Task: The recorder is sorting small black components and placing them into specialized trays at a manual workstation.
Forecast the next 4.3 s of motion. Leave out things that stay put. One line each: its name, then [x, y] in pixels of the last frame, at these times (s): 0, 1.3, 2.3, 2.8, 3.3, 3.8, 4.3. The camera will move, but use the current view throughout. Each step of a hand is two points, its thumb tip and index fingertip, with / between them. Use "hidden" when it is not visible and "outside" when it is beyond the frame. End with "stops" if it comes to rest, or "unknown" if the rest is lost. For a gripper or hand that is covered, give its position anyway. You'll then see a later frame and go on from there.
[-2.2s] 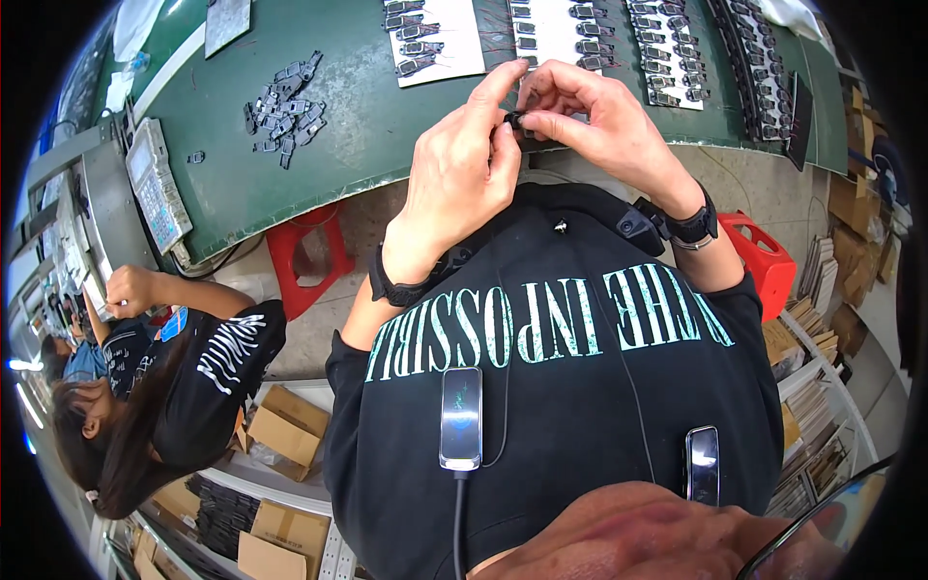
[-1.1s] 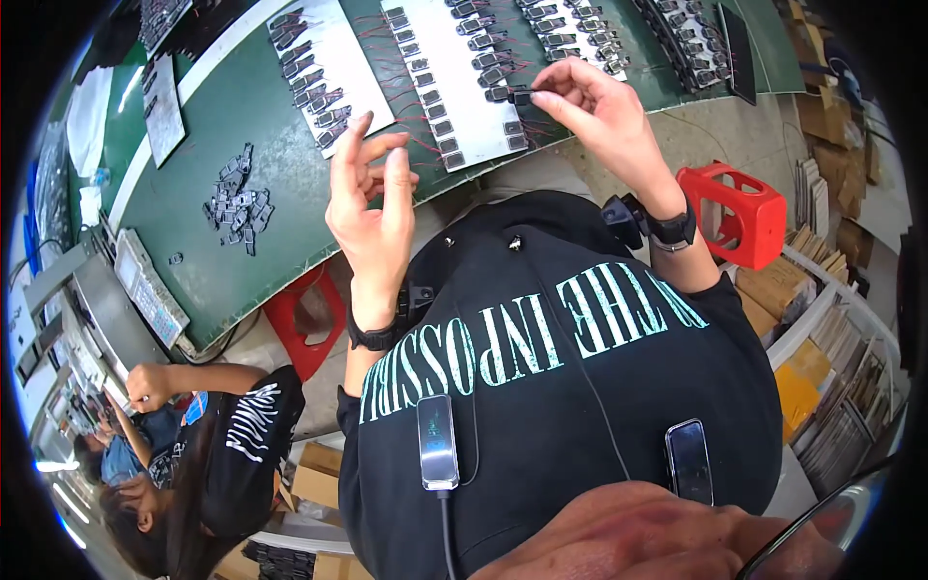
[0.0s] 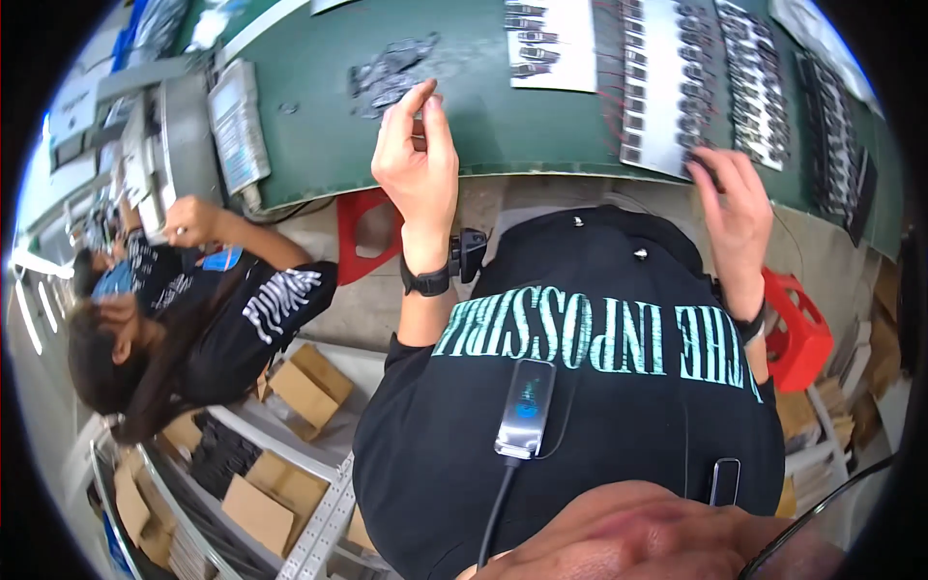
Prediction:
black plastic housing: hidden [453, 141] [570, 117] [554, 113] [562, 156] [630, 177] [663, 145]
small speaker with red wires: [692, 155] [763, 143] [576, 117] [558, 112] [564, 157] [632, 178] [664, 145]
left hand: [437, 106]/[436, 88] [458, 150]/[446, 132] [572, 135]/[561, 100] [560, 128]/[544, 100] [552, 161]/[552, 143] [610, 182]/[615, 157] [553, 150]/[562, 131]
right hand: [698, 168]/[703, 154] [770, 159]/[774, 136] [593, 122]/[586, 109] [574, 112]/[568, 102] [573, 158]/[570, 136] [649, 187]/[649, 168] [676, 154]/[678, 142]

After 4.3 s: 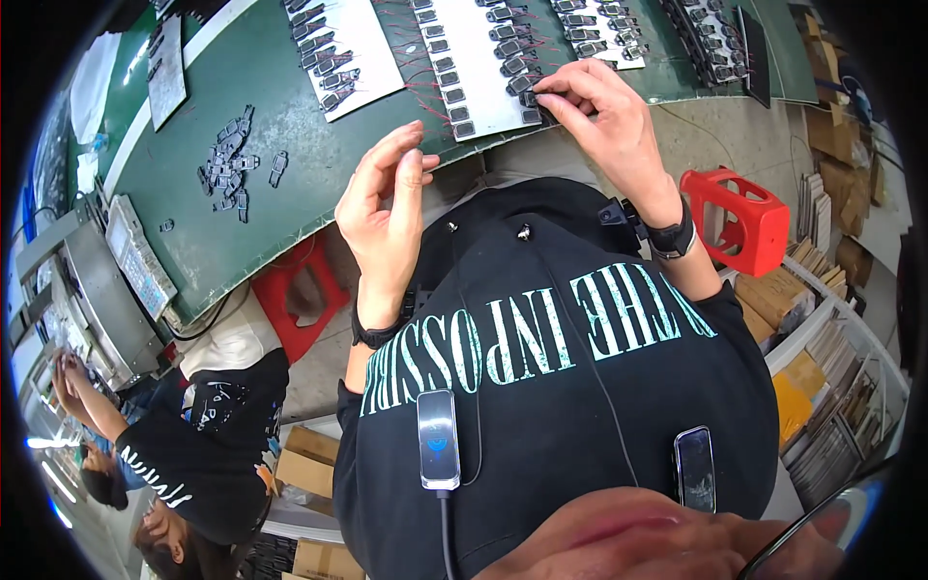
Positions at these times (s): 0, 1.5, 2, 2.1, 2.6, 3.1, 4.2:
black plastic housing: [528, 99] [462, 100] [462, 100] [462, 100] hidden hidden hidden
small speaker with red wires: [529, 99] [465, 100] [465, 100] [465, 100] hidden hidden hidden
black plastic housing: [278, 168] [278, 168] [235, 179] [227, 171] [382, 89] [380, 93] [390, 123]
small speaker with red wires: [532, 116] [540, 114] [530, 69] [526, 64] [416, 91] [384, 110] [395, 121]
left hand: [414, 156]/[416, 132] [330, 183]/[322, 165] [247, 178]/[239, 168] [243, 174]/[237, 159] [358, 101]/[359, 76] [371, 107]/[379, 83] [384, 128]/[402, 103]
right hand: [549, 102]/[546, 89] [559, 122]/[544, 111] [558, 75]/[543, 52] [559, 69]/[542, 47] [442, 85]/[425, 72] [426, 103]/[402, 88] [450, 125]/[411, 120]

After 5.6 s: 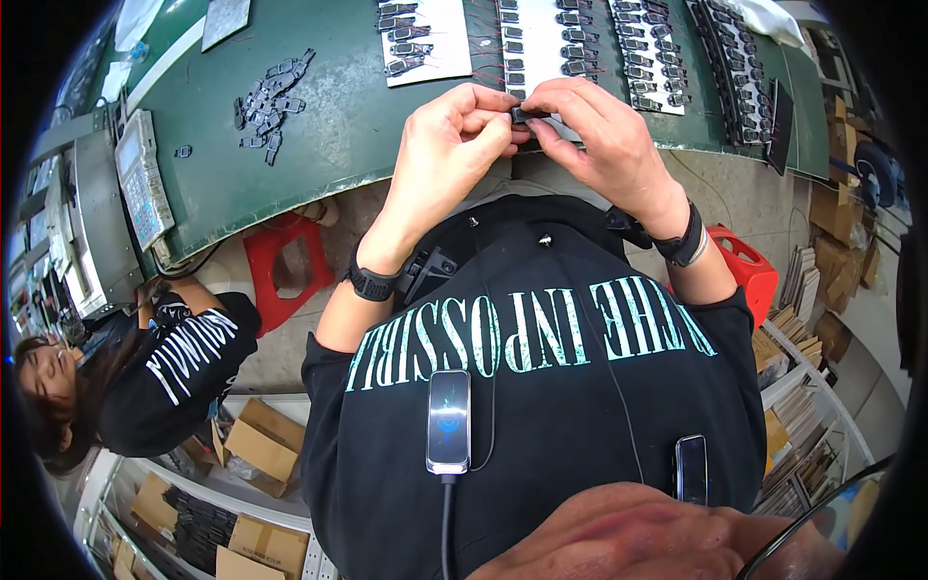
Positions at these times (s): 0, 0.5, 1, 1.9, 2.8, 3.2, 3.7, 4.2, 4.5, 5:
black plastic housing: [519, 115] [518, 112] [518, 111] [616, 133] [631, 120] [646, 103] [678, 68] outside stops
small speaker with red wires: [522, 115] [521, 112] [521, 111] [619, 134] [634, 121] [648, 104] [679, 68] outside outside outside
left hand: [503, 117]/[512, 106] [504, 114]/[506, 101] [504, 118]/[505, 109] [561, 161]/[583, 130] [578, 102]/[577, 45] [578, 71]/[573, 17] [578, 46]/outside [544, 96]/[549, 34] [530, 184]/[543, 135] [525, 163]/[533, 124]
right hand: [543, 124]/[535, 103] [540, 123]/[529, 90] [530, 120]/[520, 104] [632, 147]/[637, 133] [644, 131]/[649, 120] [660, 114]/[664, 103] [693, 78]/[692, 61] outside outside outside

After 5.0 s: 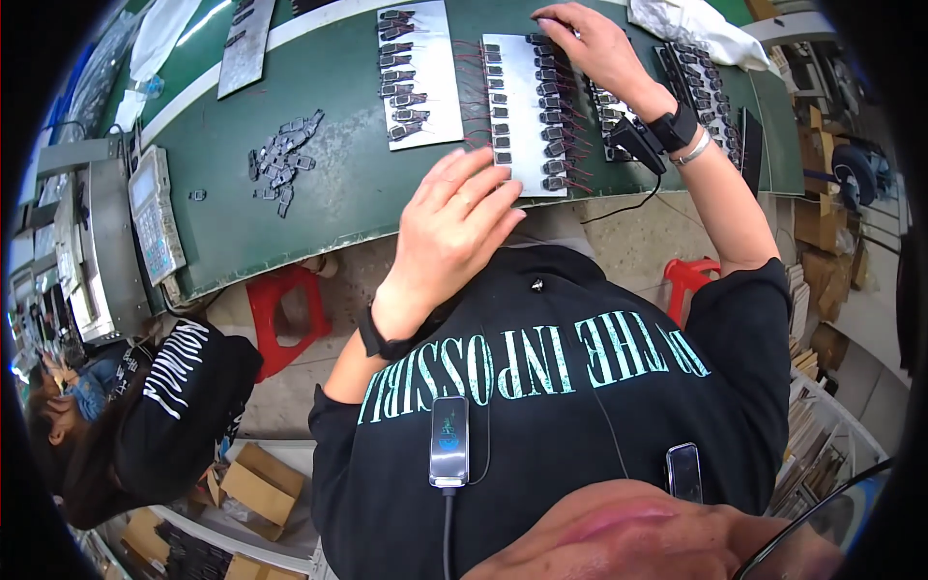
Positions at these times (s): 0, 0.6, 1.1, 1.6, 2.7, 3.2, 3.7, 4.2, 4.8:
black plastic housing: hidden hidden hidden hidden hidden [390, 147] [471, 183] [430, 169] [436, 169]
small speaker with red wires: [492, 49] [492, 49] [492, 49] [492, 49] [499, 42] [491, 41] [492, 41] [494, 43] [485, 146]
left hand: [512, 220]/[518, 185] [541, 193]/[542, 155] [535, 198]/[525, 159] [336, 147]/[309, 106] [311, 157]/[308, 156] [390, 162]/[383, 161] [461, 185]/[470, 188] [425, 180]/[426, 156] [430, 176]/[432, 148]
right hand: [543, 33]/[544, 23] [549, 16]/[552, 14] [545, 32]/[544, 27] [548, 46]/[537, 29] [510, 40]/[503, 28] [502, 43]/[498, 33] [505, 43]/[501, 34] [501, 44]/[499, 34] [497, 133]/[487, 130]

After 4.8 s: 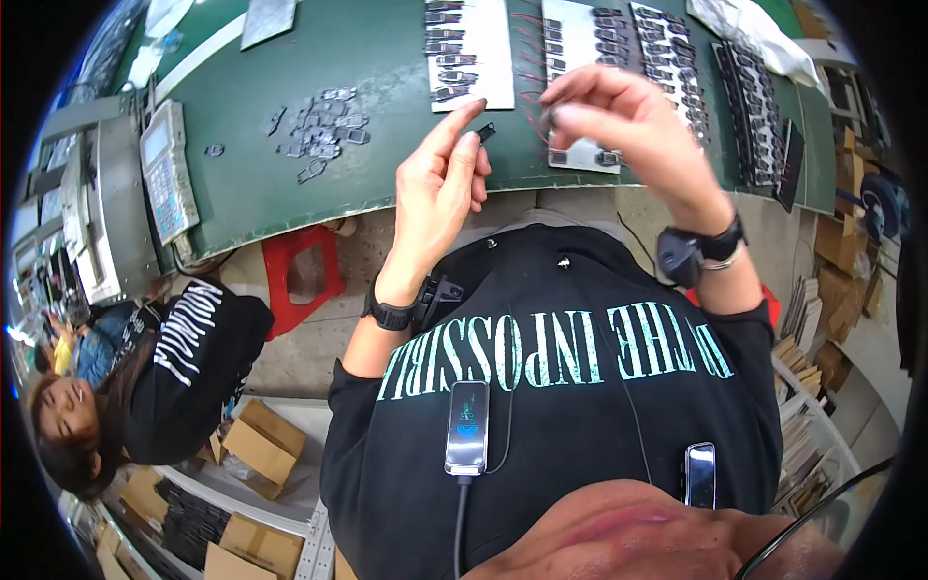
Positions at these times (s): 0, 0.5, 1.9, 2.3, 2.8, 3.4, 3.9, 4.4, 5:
black plastic housing: [484, 133] [527, 133] [540, 155] [603, 58] [579, 6] stops
small speaker with red wires: [550, 117] [534, 128] [539, 156] [599, 61] [581, 7] stops
small speaker with red wires: [552, 25] [552, 25] [552, 25] [552, 25] [552, 25] [552, 25] [557, 16] [559, 12] [533, 145]
left hand: [480, 141]/[482, 111] [509, 145]/[513, 109] [520, 169]/[533, 101] [517, 145]/[509, 88] [522, 157]/[529, 126] [503, 162]/[512, 143] [375, 122]/[376, 109] [361, 99]/[363, 97] [397, 124]/[395, 101]
right hand: [563, 105]/[550, 100] [546, 135]/[537, 120] [542, 159]/[532, 141] [578, 72]/[569, 58] [572, 0]/outside [605, 19]/[604, 8] [565, 17]/[563, 3] [587, 25]/[574, 8] [561, 136]/[548, 124]

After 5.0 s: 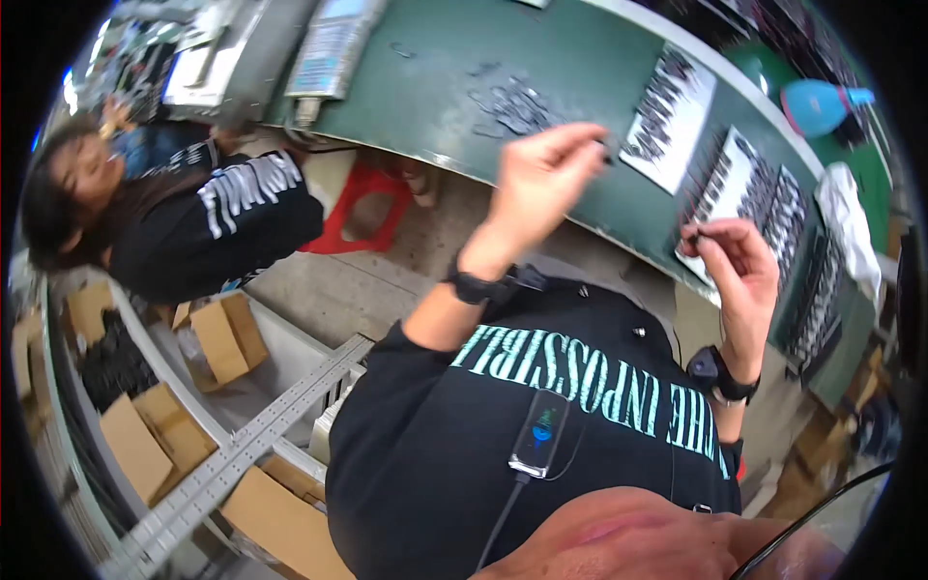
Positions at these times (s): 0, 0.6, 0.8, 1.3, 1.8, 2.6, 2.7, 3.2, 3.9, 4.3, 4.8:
black plastic housing: [605, 151] [697, 208] [701, 212] [668, 205] [666, 212] [733, 153] [727, 151] [723, 149] [708, 133] [699, 125] [699, 125]
small speaker with red wires: [693, 238] [702, 211] [705, 214] [678, 210] [674, 215] [738, 156] [730, 153] [727, 151] [710, 135] [701, 127] [701, 127]
black plastic housing: hidden hidden hidden [555, 135] [555, 135] [555, 135] [555, 135] [555, 135] [538, 111] [528, 131] [528, 131]
left hand: [594, 151]/[601, 132] [689, 201]/[697, 186] [691, 212]/[704, 199] [671, 205]/[680, 192] [673, 212]/[683, 196] [676, 211]/[688, 170] [664, 220]/[678, 186] [658, 223]/[672, 206] [526, 138]/[538, 123] [594, 189]/[606, 168] [648, 231]/[680, 201]
right hand: [706, 242]/[702, 228] [701, 222]/[700, 211] [711, 226]/[710, 212] [697, 224]/[695, 209] [692, 224]/[689, 206] [744, 173]/[749, 161] [746, 158]/[750, 150] [738, 153]/[739, 143] [714, 141]/[716, 127] [764, 135]/[762, 140] [722, 113]/[721, 117]

